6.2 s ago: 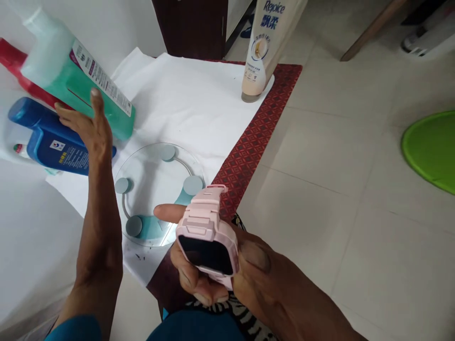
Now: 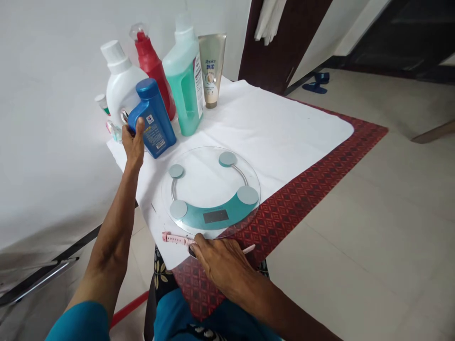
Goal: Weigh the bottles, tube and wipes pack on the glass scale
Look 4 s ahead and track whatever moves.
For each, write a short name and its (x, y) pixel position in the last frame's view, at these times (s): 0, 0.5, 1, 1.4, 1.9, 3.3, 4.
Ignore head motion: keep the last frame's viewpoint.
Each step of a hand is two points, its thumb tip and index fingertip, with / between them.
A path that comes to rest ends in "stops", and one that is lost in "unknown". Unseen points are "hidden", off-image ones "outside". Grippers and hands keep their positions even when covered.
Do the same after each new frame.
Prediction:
pink smartwatch: (195, 247) (199, 231) (210, 231) (211, 235) stops
blue shampoo bottle: (153, 121) (153, 119) (148, 104) (201, 137) (206, 140) (206, 140) (273, 86)
left hand: (142, 119)/(135, 131) (158, 122)/(140, 119) (156, 121)/(134, 117) (204, 152)/(182, 141) (202, 173)/(162, 148) (194, 189)/(173, 174) (276, 114)/(250, 104)
right hand: (197, 247)/(198, 251) (200, 229)/(201, 236) (207, 227)/(215, 229) (211, 236)/(214, 226) (269, 196)/(261, 195) (264, 203)/(262, 214) (284, 186)/(288, 203)

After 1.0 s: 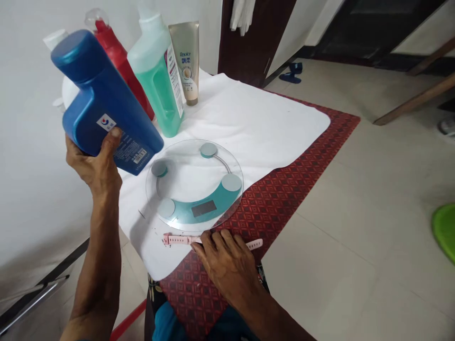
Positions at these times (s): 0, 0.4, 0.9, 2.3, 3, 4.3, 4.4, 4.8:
blue shampoo bottle: (110, 112) (178, 145) (184, 148) (184, 148) (250, 84) (330, 81) stops
left hand: (124, 131)/(98, 127) (184, 161)/(158, 149) (183, 186)/(132, 164) (177, 202)/(151, 189) (256, 116)/(228, 105) unknown
right hand: (196, 239)/(204, 239) (200, 247)/(204, 236) (256, 199)/(248, 197) (251, 206)/(250, 217) (270, 186)/(275, 203) (264, 180)/(275, 201) stops

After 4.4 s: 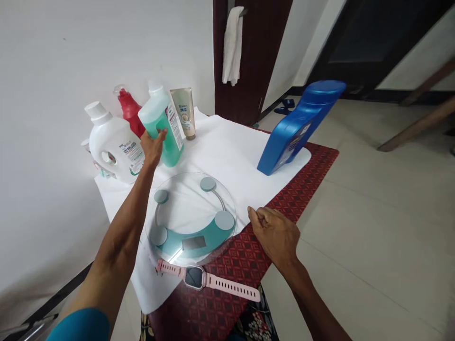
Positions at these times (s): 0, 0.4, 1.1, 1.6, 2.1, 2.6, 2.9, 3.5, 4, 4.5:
translucent bottle of green liquid: hidden (160, 129) (148, 171) (156, 177) (163, 182) (215, 106) (249, 102) (263, 102) stops
beige Rejoice tube: (184, 112) (184, 112) (184, 112) (184, 112) (184, 112) (184, 112) (184, 112) (184, 112) (184, 107) (182, 124)
right hand: (251, 208)/(264, 230) (253, 206)/(265, 228) (252, 209)/(264, 227) (252, 209)/(264, 228) (253, 208)/(263, 227) (254, 206)/(255, 222) (257, 205)/(257, 221) (260, 205)/(260, 223) stops

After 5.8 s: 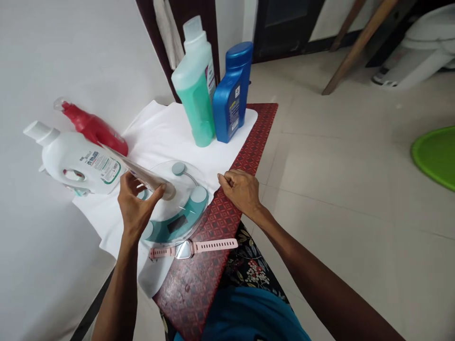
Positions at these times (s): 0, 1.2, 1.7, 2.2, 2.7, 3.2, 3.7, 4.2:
beige Rejoice tube: (141, 174) (209, 115) stops
white detergent bottle: (78, 162) (78, 162) (78, 162) (79, 163) (52, 180) (121, 179) (122, 176) (121, 174)
left hand: (164, 185)/(141, 173) (208, 135)/(179, 125) (79, 170)/(51, 184) (75, 163)/(73, 176) (51, 192)/(55, 212) (111, 192)/(110, 211) (44, 235)/(73, 226) (109, 185)/(106, 209)

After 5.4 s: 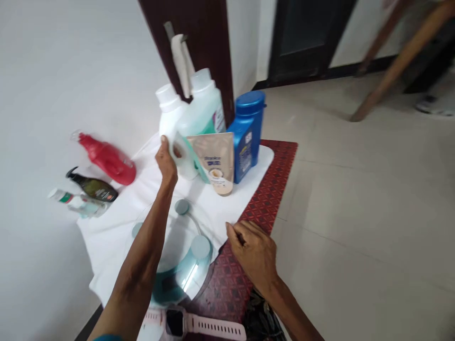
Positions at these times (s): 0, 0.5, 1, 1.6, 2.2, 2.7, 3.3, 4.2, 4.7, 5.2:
red detergent bottle: (109, 159) (109, 159) (101, 169) (91, 184) (100, 246) (113, 240) (113, 241) (157, 138) (155, 146) (155, 146)
left hand: (161, 132)/(175, 151) (105, 191)/(101, 199) unknown
right hand: (230, 222)/(236, 244) (220, 227)/(236, 246) (221, 226)/(233, 241) (223, 225)/(236, 245) (226, 226)/(239, 245) (226, 226)/(239, 245) (227, 224)/(239, 245) (231, 221)/(238, 243) (224, 228)/(236, 246) (222, 227)/(235, 245)

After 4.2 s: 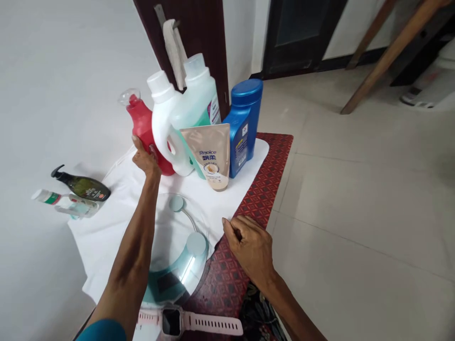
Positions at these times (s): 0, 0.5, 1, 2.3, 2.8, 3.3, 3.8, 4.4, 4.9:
dark green pump bottle: (85, 187) (85, 187) (92, 187) (120, 253) (120, 249) (143, 195) (183, 167) (180, 172) (180, 172)
left hand: (123, 137)/(144, 151) (106, 174)/(97, 177) (82, 174)/(73, 176) (98, 272)/(97, 238) (144, 260)/(111, 233) (173, 205)/(139, 190) (204, 177)/(179, 158) (77, 212)/(35, 221) (85, 205)/(69, 208)
right hand: (226, 217)/(233, 239) (219, 225)/(231, 242) (217, 223)/(230, 241) (220, 224)/(234, 242) (220, 224)/(233, 242) (222, 222)/(234, 241) (223, 224)/(235, 243) (218, 226)/(234, 246) unknown

